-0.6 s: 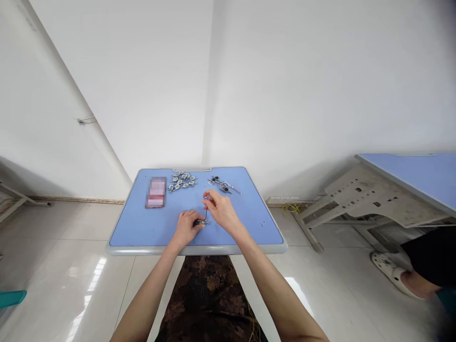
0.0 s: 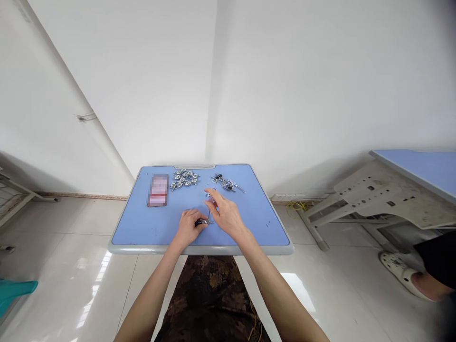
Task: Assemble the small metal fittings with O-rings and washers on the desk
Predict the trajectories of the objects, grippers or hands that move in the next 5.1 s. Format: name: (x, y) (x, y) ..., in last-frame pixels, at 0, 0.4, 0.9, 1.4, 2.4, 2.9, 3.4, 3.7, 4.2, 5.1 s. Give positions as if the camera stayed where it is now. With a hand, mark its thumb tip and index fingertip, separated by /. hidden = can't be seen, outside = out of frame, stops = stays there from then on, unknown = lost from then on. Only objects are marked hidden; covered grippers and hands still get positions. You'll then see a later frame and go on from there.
red-handled screwdriver: (210, 208) (210, 209) (211, 208) (221, 201) (222, 209) (218, 215) (216, 208) (208, 205) (205, 205) (201, 204)
left hand: (206, 223)/(207, 221) (205, 223)/(207, 221) (205, 223)/(208, 220) (202, 217)/(205, 214) stops
right hand: (209, 201)/(204, 190) (211, 200)/(204, 194) (210, 199)/(207, 193) (231, 189)/(233, 187) (230, 197)/(232, 196) (221, 202)/(222, 198) (221, 202)/(225, 194) (207, 203)/(207, 194) (206, 203)/(204, 194) (202, 201)/(192, 187)

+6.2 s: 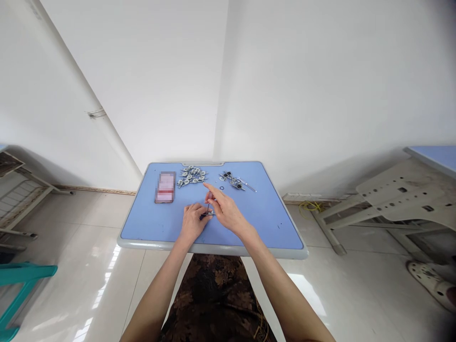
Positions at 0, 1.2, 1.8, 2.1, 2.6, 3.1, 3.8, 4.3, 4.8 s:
right hand: (212, 199)/(202, 183) (221, 196)/(216, 182) (216, 194)/(209, 180) (213, 194)/(204, 183) (211, 191)/(205, 185) (207, 192)/(203, 189) (216, 194)/(204, 182) (215, 194)/(206, 187) (217, 194)/(210, 190)

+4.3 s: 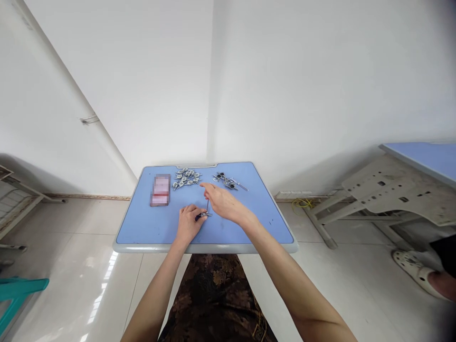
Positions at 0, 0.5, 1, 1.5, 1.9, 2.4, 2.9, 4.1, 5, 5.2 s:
red-handled screwdriver: (208, 200) (209, 200) (213, 199) (221, 202) (222, 205) (213, 203) (208, 204) (200, 202) stops
left hand: (204, 216)/(207, 212) (204, 216)/(207, 212) (205, 215)/(205, 211) (197, 211)/(198, 207) (201, 211)/(201, 208) (203, 215)/(204, 210) stops
right hand: (209, 194)/(200, 188) (211, 194)/(204, 190) (216, 191)/(211, 186) (231, 193)/(231, 192) (230, 195)/(231, 194) (218, 201)/(216, 194) (210, 201)/(204, 195) (201, 197)/(189, 188) (201, 196)/(191, 192) (200, 196)/(194, 194)

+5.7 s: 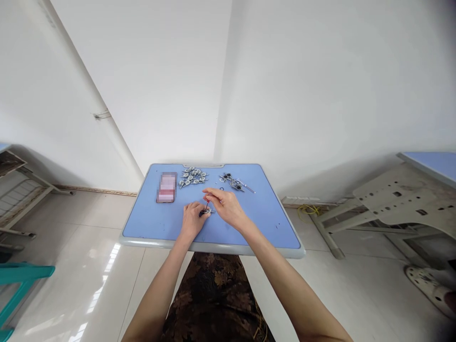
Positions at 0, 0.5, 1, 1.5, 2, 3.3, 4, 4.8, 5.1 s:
red-handled screwdriver: (208, 201) (210, 202) (206, 201) (210, 200) (216, 199) (236, 198) stops
small metal fitting: (206, 211) (206, 212) (205, 211) (206, 212) (206, 211) (202, 205) (204, 190) (205, 177) (206, 182)
left hand: (208, 214)/(208, 211) (207, 213)/(208, 211) (204, 212)/(207, 211) (207, 213)/(208, 210) (208, 214)/(209, 209) (199, 200)/(202, 201) (205, 194)/(206, 191) (204, 186)/(211, 182) (211, 194)/(217, 191)
right hand: (209, 195)/(200, 193) (209, 196)/(205, 193) (205, 197)/(196, 194) (213, 194)/(208, 193) (216, 193)/(212, 192) (245, 185)/(242, 188) stops

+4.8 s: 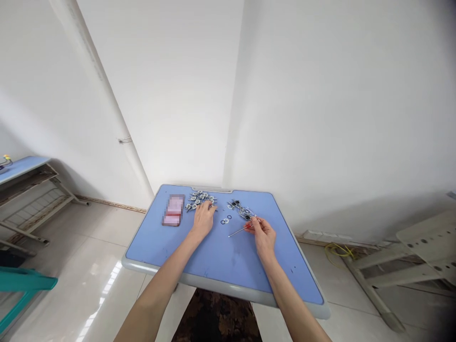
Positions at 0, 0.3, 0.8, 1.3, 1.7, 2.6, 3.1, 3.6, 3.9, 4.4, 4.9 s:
red-handled screwdriver: (243, 229) (243, 230) (262, 247) hidden hidden hidden hidden hidden hidden hidden hidden
metal fitting with black center: (247, 217) (247, 217) (247, 217) (247, 217) (252, 222) (214, 241) stops
small metal cover plate: hidden hidden hidden hidden hidden hidden hidden (254, 216) (254, 216) (246, 218) (222, 225)
left hand: (211, 211)/(217, 207) (217, 221)/(224, 219) (223, 227)/(229, 228) (220, 228)/(227, 225) (215, 223)/(221, 220) (213, 221)/(221, 219) (212, 222)/(222, 220) (214, 221)/(220, 219) (213, 221)/(219, 219) (216, 220)/(221, 219) (223, 224)/(225, 227)
right hand: (252, 216)/(251, 219) (252, 217)/(251, 220) (255, 216)/(256, 220) (255, 214)/(254, 215) (251, 224)/(250, 220) (223, 240)/(220, 239) (236, 232)/(225, 225) (254, 219)/(249, 218) (256, 220)/(252, 215) (245, 220)/(242, 220) (229, 235)/(220, 234)

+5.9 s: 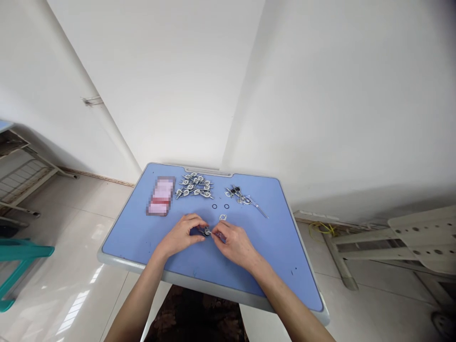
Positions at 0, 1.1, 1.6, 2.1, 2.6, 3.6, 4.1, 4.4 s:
black O-ring: (227, 206) (227, 206) (227, 208) (215, 221) (212, 228) (212, 238) stops
left hand: (205, 237)/(209, 229) (196, 225)/(204, 219) (196, 220)/(202, 216) (211, 223)/(212, 223) (209, 226)/(209, 233) (205, 234)/(209, 231) stops
right hand: (216, 233)/(214, 236) (230, 207)/(227, 203) (230, 209)/(229, 211) (217, 220)/(218, 222) (214, 226)/(213, 228) (215, 237)/(216, 242) (216, 235)/(216, 239) (213, 233)/(213, 236)

